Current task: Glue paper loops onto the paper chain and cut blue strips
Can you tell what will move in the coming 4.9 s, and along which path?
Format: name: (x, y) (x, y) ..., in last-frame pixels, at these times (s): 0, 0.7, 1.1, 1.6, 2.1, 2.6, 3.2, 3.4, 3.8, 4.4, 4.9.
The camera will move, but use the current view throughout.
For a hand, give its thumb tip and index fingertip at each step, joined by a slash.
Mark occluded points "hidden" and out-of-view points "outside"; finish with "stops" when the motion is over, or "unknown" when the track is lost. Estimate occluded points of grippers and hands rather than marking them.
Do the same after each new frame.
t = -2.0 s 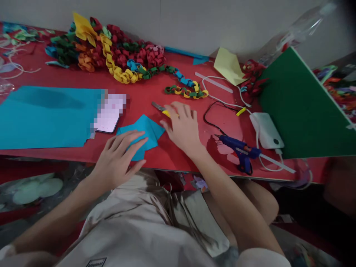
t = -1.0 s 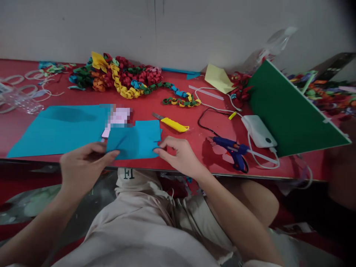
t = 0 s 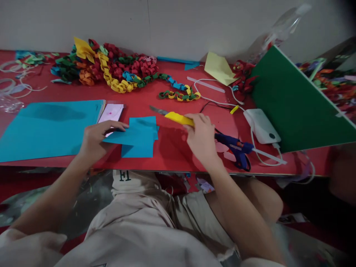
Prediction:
yellow utility knife: (176, 117) (173, 142) (170, 151) (170, 153) (169, 151) (170, 150) (168, 148) (167, 147) (164, 145) (161, 140) (162, 137)
small blue paper piece: (131, 136) (141, 135) hidden hidden hidden hidden hidden hidden hidden hidden hidden
left hand: (125, 135)/(125, 132) (126, 134)/(134, 133) (142, 149)/(152, 143) (145, 147)/(146, 130) (145, 147)/(147, 132) (145, 147)/(149, 135) (146, 147)/(142, 129) (146, 148)/(143, 129) (146, 148)/(144, 128) (146, 148)/(144, 129) (147, 150)/(146, 131)
right hand: (188, 125)/(183, 119) (182, 145)/(176, 137) (174, 154)/(172, 148) (175, 156)/(172, 152) (174, 153)/(172, 149) (172, 153)/(171, 149) (172, 151)/(170, 147) (171, 150)/(169, 145) (167, 148)/(166, 144) (163, 144)/(163, 137) (159, 139)/(160, 133)

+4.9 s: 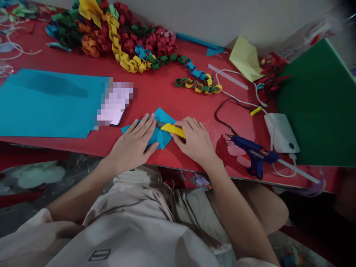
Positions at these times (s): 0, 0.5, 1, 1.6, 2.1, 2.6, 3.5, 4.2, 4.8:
yellow utility knife: (174, 130) (168, 123) (190, 110) (195, 111) stops
small blue paper piece: hidden hidden hidden (162, 128) (198, 137) (194, 135) (187, 135) (194, 136) (198, 130)
left hand: (156, 143)/(157, 121) (157, 142)/(157, 119) (131, 163)/(146, 154) (148, 141)/(153, 139) (203, 127)/(191, 121) (197, 125)/(194, 121) (194, 124)/(186, 124) unknown
right hand: (171, 132)/(172, 126) (170, 127)/(171, 121) (190, 113)/(194, 105) (180, 138)/(176, 122) (216, 131)/(205, 121) (208, 129)/(202, 121) (197, 131)/(196, 129) (209, 126)/(201, 128) (203, 130)/(200, 122)

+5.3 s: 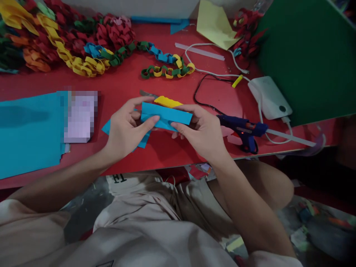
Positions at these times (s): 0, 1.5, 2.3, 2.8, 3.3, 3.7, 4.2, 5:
small blue paper piece: (166, 116) (164, 121) (166, 129) (166, 126) (166, 129) (168, 128) (163, 123) (166, 126)
left hand: (162, 117)/(153, 103) (160, 113)/(161, 115) (160, 121)/(163, 119) (163, 120)/(163, 118) (162, 123)/(162, 124) (167, 142)/(166, 129) (163, 122)/(158, 120) (160, 126)/(167, 121)
right hand: (169, 123)/(174, 110) (173, 125)/(164, 115) (174, 126)/(165, 120) (172, 122)/(167, 116) (167, 124)/(166, 126) (172, 122)/(166, 122) (166, 129)/(164, 120) (176, 125)/(167, 121)

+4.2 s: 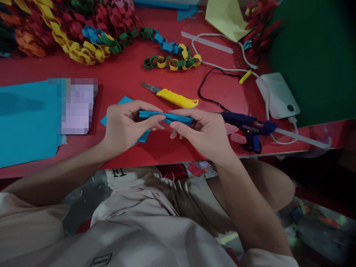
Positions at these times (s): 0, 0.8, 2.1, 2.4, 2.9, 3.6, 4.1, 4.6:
dark blue hot glue gun: (251, 125) (251, 125) (251, 125) (251, 125) (251, 125) (222, 140) (205, 132) (212, 131)
small blue paper piece: (166, 116) (169, 120) (172, 122) (176, 130) (174, 128) (177, 126) stops
left hand: (166, 116)/(161, 113) (163, 120)/(170, 115) (165, 125)/(168, 119) (160, 131)/(171, 127) (165, 125)/(167, 127) (170, 125)/(170, 129) stops
right hand: (169, 123)/(167, 114) (180, 119)/(170, 115) (179, 128)/(170, 120) (188, 135)/(181, 131) (234, 157)/(235, 158) (219, 154)/(218, 155) (204, 146)/(207, 143) (208, 144)/(215, 149)

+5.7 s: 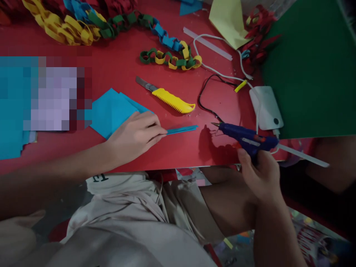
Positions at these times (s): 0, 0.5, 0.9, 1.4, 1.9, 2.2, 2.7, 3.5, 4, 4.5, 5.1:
small blue paper piece: (174, 131) (175, 132) (175, 131) (171, 130) (170, 128) (172, 135) (169, 133) (161, 58) (182, 82) stops
small blue paper piece: (111, 112) (111, 112) (111, 112) (111, 112) (111, 112) (111, 112) (111, 112) (111, 112) (116, 117) (107, 125) (173, 133)
left hand: (164, 133)/(166, 135) (164, 141)/(166, 135) (161, 144)/(164, 138) (162, 141)/(165, 136) (170, 132)/(170, 131) (173, 145)/(175, 139) (160, 147)/(165, 136) (149, 49)/(144, 54) (127, 139)/(126, 110) (95, 152)/(109, 141) (172, 118)/(164, 117)
right hand: (238, 151)/(238, 152) (239, 164)/(254, 158) (164, 151)/(170, 129) (195, 141)/(195, 128) (196, 144)/(191, 129) (188, 148)/(184, 137) (193, 153)/(191, 138) (204, 152)/(198, 136) (186, 150)/(178, 137) (179, 143)/(172, 132) (193, 134)/(184, 131)

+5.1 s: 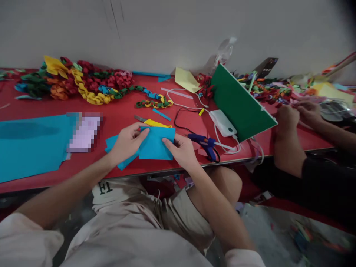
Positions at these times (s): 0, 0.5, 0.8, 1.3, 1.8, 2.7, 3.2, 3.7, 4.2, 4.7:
small blue paper piece: (156, 143) (159, 147) (160, 148) (159, 149) (157, 151) (164, 144) (161, 138) (159, 139) (162, 139) (163, 139)
left hand: (151, 132)/(149, 134) (155, 136)/(155, 134) (157, 139)/(158, 135) (158, 141)/(158, 140) (156, 139)/(159, 137) (160, 157)/(159, 151) (158, 138)/(152, 120) (158, 135)/(155, 136) (159, 138)/(157, 137) (159, 140)/(158, 136)
right hand: (164, 139)/(162, 141) (172, 141)/(163, 137) (167, 138)/(164, 136) (166, 139)/(164, 139) (164, 141)/(162, 141) (169, 138)/(168, 134) (173, 134)/(165, 134) (165, 139)/(166, 132) (167, 136)/(168, 136) (168, 138)/(168, 134)

